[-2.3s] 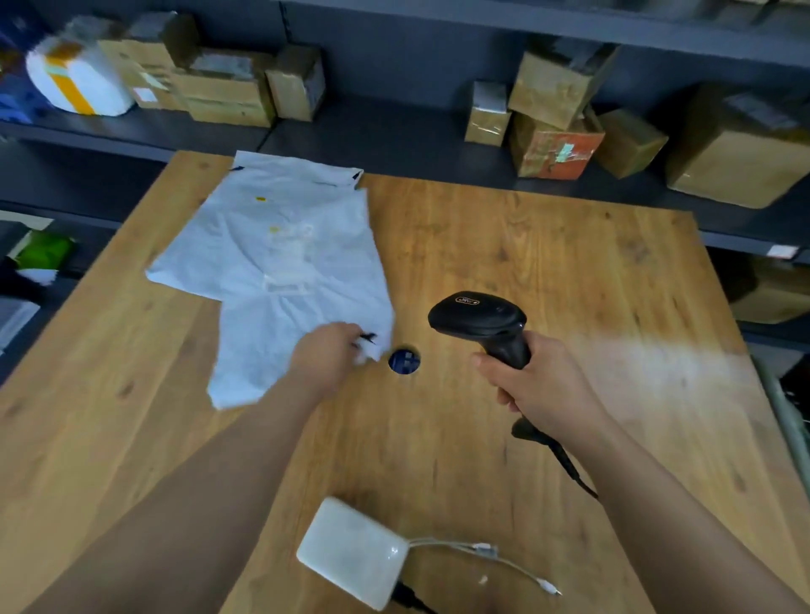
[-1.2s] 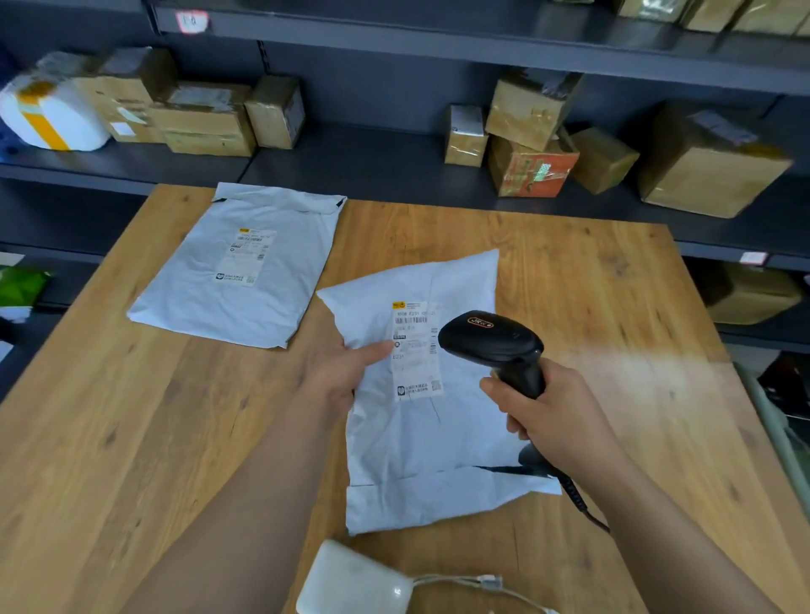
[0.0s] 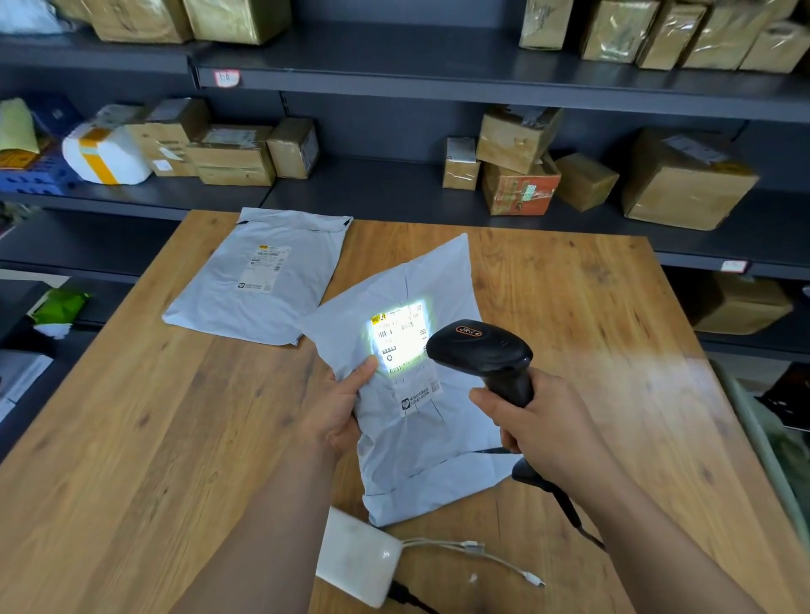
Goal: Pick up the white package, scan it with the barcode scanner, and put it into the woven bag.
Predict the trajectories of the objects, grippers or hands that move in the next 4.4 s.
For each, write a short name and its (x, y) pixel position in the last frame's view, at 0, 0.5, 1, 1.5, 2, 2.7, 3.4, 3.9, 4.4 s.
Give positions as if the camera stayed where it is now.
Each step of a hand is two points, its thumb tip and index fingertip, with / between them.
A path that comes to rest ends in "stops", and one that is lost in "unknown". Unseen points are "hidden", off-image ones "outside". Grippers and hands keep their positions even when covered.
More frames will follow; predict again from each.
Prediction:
black barcode scanner: (495, 361) (506, 361) (508, 363) (512, 366) (519, 367) (515, 369) (535, 371) stops
left hand: (381, 360)/(381, 346) (379, 357)/(377, 343) (374, 357)/(371, 343) (375, 358)/(371, 347) (375, 359)/(372, 347) (377, 359)/(374, 346) (372, 347)/(375, 336) (362, 343)/(376, 339) (371, 341)/(381, 340)
right hand: (474, 388)/(492, 404) (484, 389)/(502, 405) (485, 392)/(504, 403) (491, 394)/(510, 409) (496, 396)/(519, 413) (493, 396)/(510, 410) (512, 401)/(540, 422) (508, 402)/(541, 428) (511, 406)/(545, 427)

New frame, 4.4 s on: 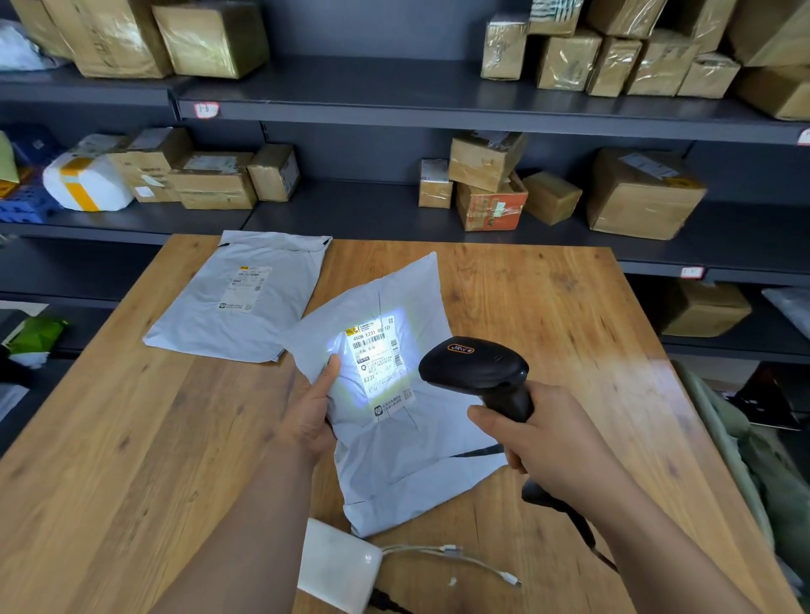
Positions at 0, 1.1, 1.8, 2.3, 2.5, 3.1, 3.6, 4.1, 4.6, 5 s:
white plastic mailer package: (390, 394) (394, 394) (394, 395) (396, 396) (401, 394) (464, 394) (471, 412) (461, 389) (474, 429) (480, 434)
black barcode scanner: (491, 377) (496, 377) (497, 381) (509, 381) (524, 380) (587, 381) (604, 403) (619, 396) (591, 398) (548, 396)
left hand: (346, 353)/(357, 353) (349, 361)/(358, 353) (351, 361)/(362, 353) (346, 361)/(361, 356) (345, 359)/(365, 362) (414, 369)/(438, 367) (420, 393)/(442, 384) (400, 386)/(434, 376) (387, 410)/(332, 405) (432, 380)/(415, 382)
right hand: (471, 405)/(504, 424) (478, 409)/(505, 420) (478, 411)/(512, 431) (488, 411)/(519, 432) (504, 410)/(539, 433) (573, 415)/(596, 429) (591, 437)/(631, 456) (603, 430)/(623, 445) (575, 427)/(606, 445) (537, 420)/(557, 431)

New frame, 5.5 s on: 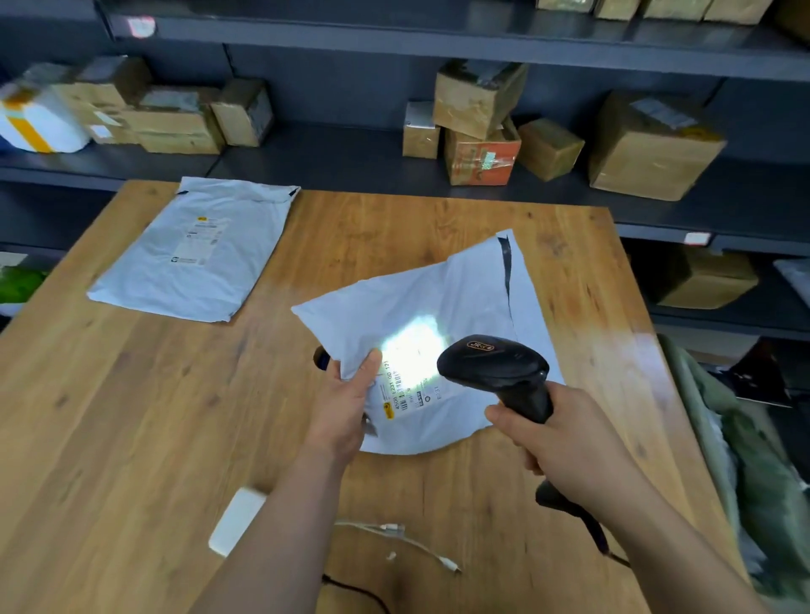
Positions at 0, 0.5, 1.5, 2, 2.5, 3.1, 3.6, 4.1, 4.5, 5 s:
white plastic mailer package: (430, 348) (434, 347) (464, 395) (428, 381) (434, 388) (442, 390) (437, 395) (437, 394) (435, 396) (439, 401)
black barcode scanner: (509, 376) (528, 383) (489, 367) (513, 355) (521, 351) (554, 351) (571, 366) (577, 370) (582, 374) (572, 380)
left hand: (381, 352)/(373, 337) (382, 357)/(375, 343) (391, 406)/(328, 434) (358, 362)/(372, 342) (364, 351)/(376, 337) (364, 350)/(374, 337) (359, 354)/(369, 344) (356, 352)/(367, 339) (355, 351)/(363, 338) (374, 342)/(370, 336)
right hand: (488, 406)/(510, 422) (508, 412)/(538, 435) (477, 396)/(504, 404) (501, 385)/(522, 394) (508, 382)/(541, 397) (541, 385)/(581, 400) (557, 403)/(607, 423) (562, 409)/(608, 425) (566, 412)/(611, 428) (554, 412)/(573, 428)

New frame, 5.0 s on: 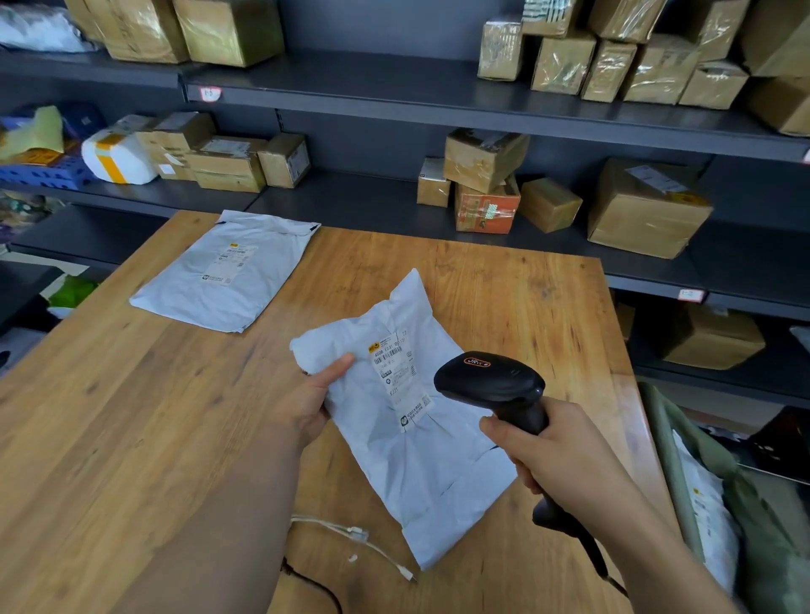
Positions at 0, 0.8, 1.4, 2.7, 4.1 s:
white plastic mailer package: (409, 415) (408, 422) (418, 421) (748, 555) (716, 514)
black barcode scanner: (505, 394) (492, 393) (523, 397) outside (449, 403)
left hand: (355, 355)/(355, 351) (341, 376)/(353, 377) (367, 367)/(376, 363) (704, 491)/(673, 485) (305, 401)/(296, 376)
right hand: (484, 418)/(505, 438) (472, 421)/(505, 439) (501, 425)/(531, 440) outside (428, 439)/(453, 459)

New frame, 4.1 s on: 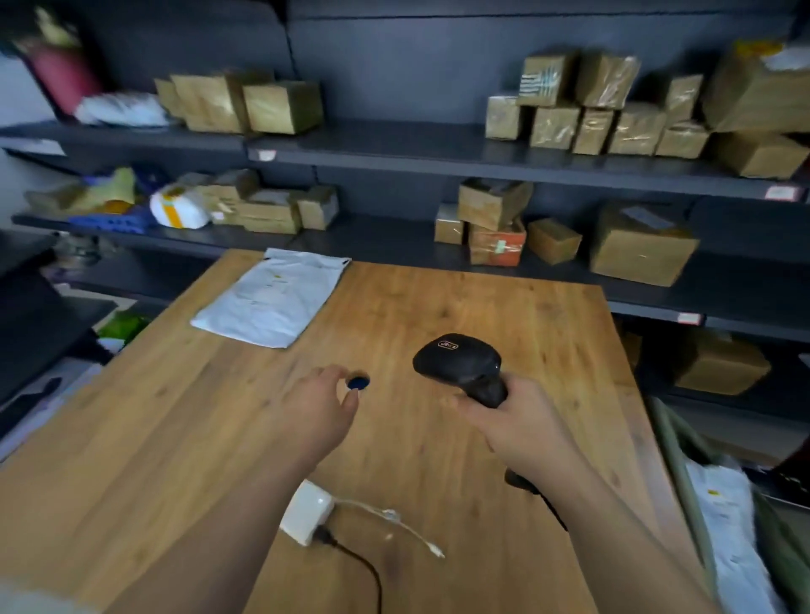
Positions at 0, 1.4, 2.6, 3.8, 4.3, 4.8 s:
white plastic mailer package: (272, 297) (340, 352) (403, 356) (415, 379) (530, 417) (792, 509)
black barcode scanner: (471, 371) (428, 329) (457, 355) (509, 372) (767, 472) outside
left hand: (353, 386)/(344, 368) (396, 390)/(394, 399) (379, 346)/(393, 348) (389, 350)/(407, 353) (502, 368)/(520, 375) (761, 445)/(750, 452)
right hand: (455, 398)/(475, 414) (409, 340)/(423, 356) (438, 374)/(456, 392) (488, 394)/(510, 410) (728, 496)/(763, 532) outside

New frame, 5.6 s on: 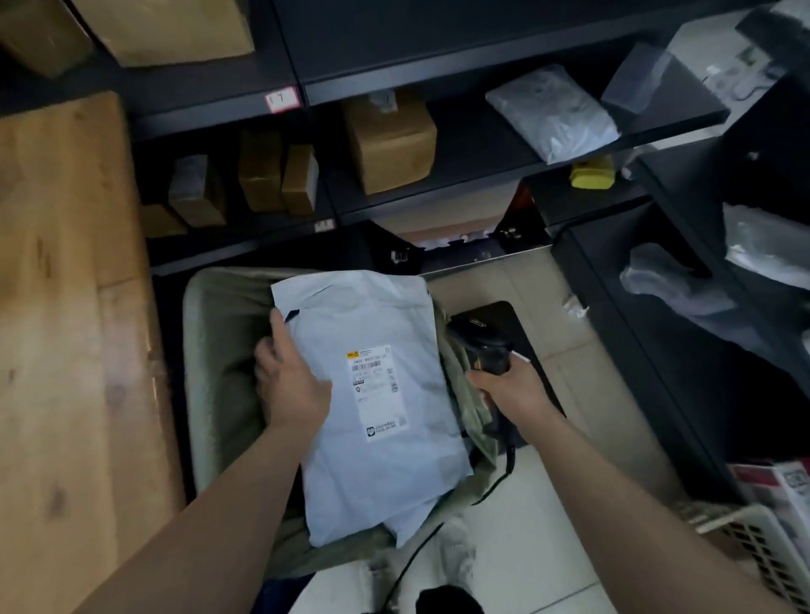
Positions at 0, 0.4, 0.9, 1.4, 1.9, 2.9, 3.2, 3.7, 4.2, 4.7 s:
white plastic mailer package: (373, 399) (381, 402) (397, 399) (399, 399) (396, 406) (386, 409) stops
black barcode scanner: (485, 346) (467, 358) (502, 337) (514, 335) (498, 336) (518, 321) (116, 549) hidden outside outside
left hand: (328, 381)/(278, 320) (390, 425)/(350, 345) (400, 432)/(367, 361) (444, 420)/(438, 351) (412, 464)/(403, 365) (433, 442)/(412, 396) outside unknown
right hand: (469, 372)/(479, 370) (456, 383)/(460, 380) (481, 356)/(487, 357) (493, 356)/(499, 352) (479, 360)/(486, 354) (472, 373)/(481, 360) outside unknown

